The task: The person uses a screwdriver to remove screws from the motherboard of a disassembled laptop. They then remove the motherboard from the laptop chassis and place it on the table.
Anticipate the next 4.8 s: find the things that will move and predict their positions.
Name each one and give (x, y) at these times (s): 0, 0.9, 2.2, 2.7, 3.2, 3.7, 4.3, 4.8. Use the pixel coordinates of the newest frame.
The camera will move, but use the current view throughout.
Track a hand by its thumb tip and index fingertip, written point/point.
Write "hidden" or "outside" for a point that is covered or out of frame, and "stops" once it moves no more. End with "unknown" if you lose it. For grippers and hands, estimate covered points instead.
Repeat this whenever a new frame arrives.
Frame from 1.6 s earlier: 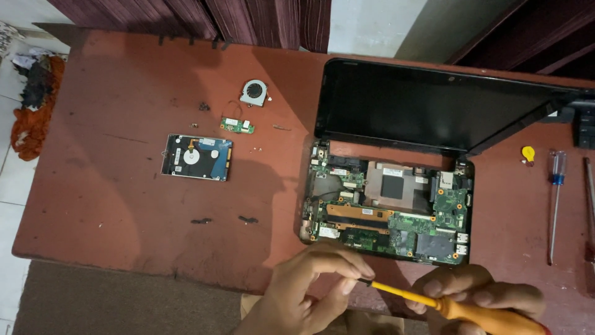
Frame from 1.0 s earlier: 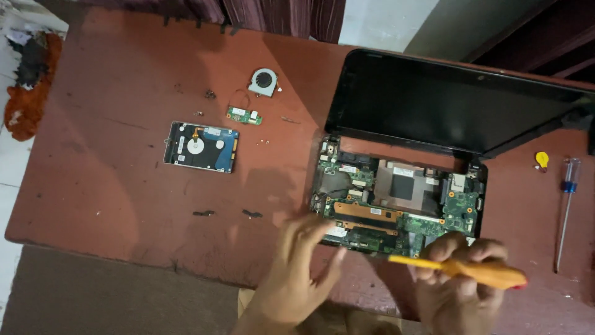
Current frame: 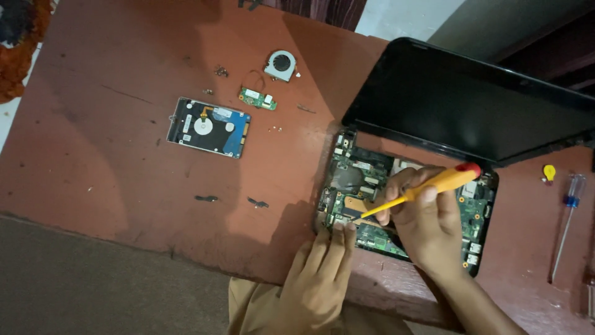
yellow screwdriver with red cap: (423, 191) (398, 214) (353, 215) (356, 218) (359, 224) (355, 227) (353, 221) (352, 228)
right hand: (425, 189)/(410, 185) (376, 218)/(380, 205) (353, 230)/(344, 209) (352, 241)/(353, 223) (362, 244)/(357, 227) (365, 236)/(350, 228) (350, 250)/(346, 224) (360, 243)/(347, 228)

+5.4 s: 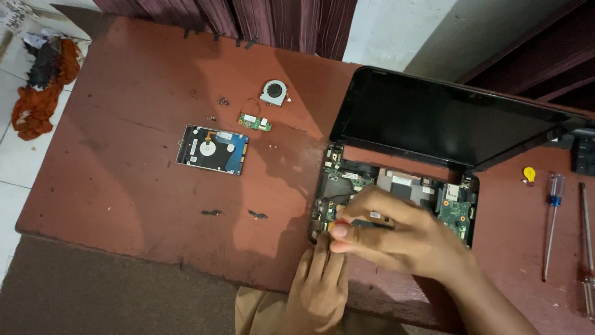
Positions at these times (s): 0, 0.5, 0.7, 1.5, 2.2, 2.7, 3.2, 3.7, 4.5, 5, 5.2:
yellow screwdriver with red cap: (338, 228) (334, 227) (329, 229) (341, 221) (336, 221) (455, 199) (467, 194) (458, 196) (458, 223) (459, 231) (458, 232)
tiny metal screw: (275, 147) (275, 147) (275, 147) (275, 147) (275, 147) (275, 147) hidden hidden hidden (372, 217) (370, 215)
left hand: (340, 264)/(344, 236) (339, 264)/(344, 241) (338, 265)/(343, 245) (338, 262)/(343, 238) (339, 268)/(343, 237) (276, 203)/(285, 178) (264, 141)/(270, 135) (265, 140)/(268, 143) (348, 211)/(357, 220) (355, 218)/(361, 218) (353, 218)/(359, 217)
right hand: (338, 255)/(332, 231) (338, 244)/(327, 219) (335, 248)/(331, 232) (334, 243)/(354, 234) (330, 234)/(337, 217) (463, 196)/(459, 176) (475, 186)/(474, 174) (459, 188)/(460, 176) (465, 233)/(490, 211) (468, 241)/(492, 222) (461, 241)/(492, 226)

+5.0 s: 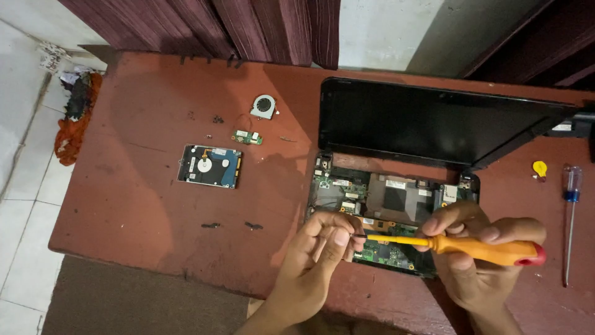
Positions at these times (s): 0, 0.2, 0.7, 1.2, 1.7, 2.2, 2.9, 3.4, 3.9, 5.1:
yellow screwdriver with red cap: (451, 245) (450, 246) (440, 259) (431, 268) (444, 249) (417, 210) (391, 228) (393, 223) (383, 246) (339, 241)
tiny metal screw: (353, 234) (350, 233) (343, 230) (338, 227) (346, 237) (342, 236) (321, 235) (324, 233) hidden hidden
left hand: (344, 234)/(353, 233) (342, 234)/(351, 231) (336, 231)/(344, 231) (333, 232)/(341, 230) (349, 244)/(346, 208) (326, 260)/(332, 244) (330, 259)/(334, 239) (329, 259)/(333, 237) (329, 261)/(335, 235) (347, 249)/(343, 228)
right hand: (460, 255)/(486, 234) (454, 256)/(486, 238) (437, 269)/(476, 257) (414, 270)/(466, 276) (447, 253)/(473, 235) (423, 215)/(411, 201) (383, 235)/(382, 219) (385, 230)/(383, 216) (371, 255)/(377, 233) (349, 258)/(335, 231)

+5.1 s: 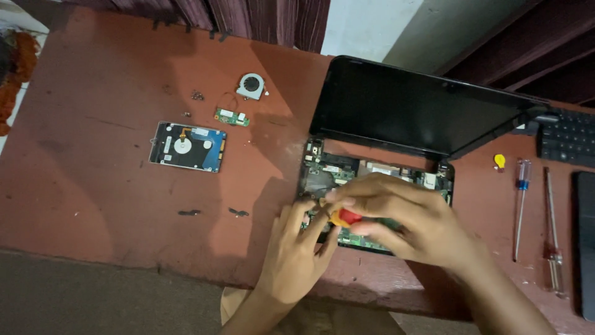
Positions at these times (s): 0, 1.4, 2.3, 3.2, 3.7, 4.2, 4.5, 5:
yellow screwdriver with red cap: (344, 217) (341, 219) (345, 227) (348, 227) (339, 220) (341, 229) (341, 229) (352, 218)
left hand: (334, 231)/(332, 211) (339, 234)/(329, 213) (343, 228)/(337, 210) (347, 228)/(340, 206) (345, 225)/(340, 209) (345, 229)/(338, 206) (344, 227)/(344, 211) (348, 229)/(340, 208)
right hand: (354, 234)/(341, 208) (356, 252)/(347, 225) (364, 242)/(351, 236) (353, 256)/(346, 238) (353, 249)/(339, 220) (350, 260)/(340, 237) (340, 252)/(340, 235) (362, 235)/(357, 215)

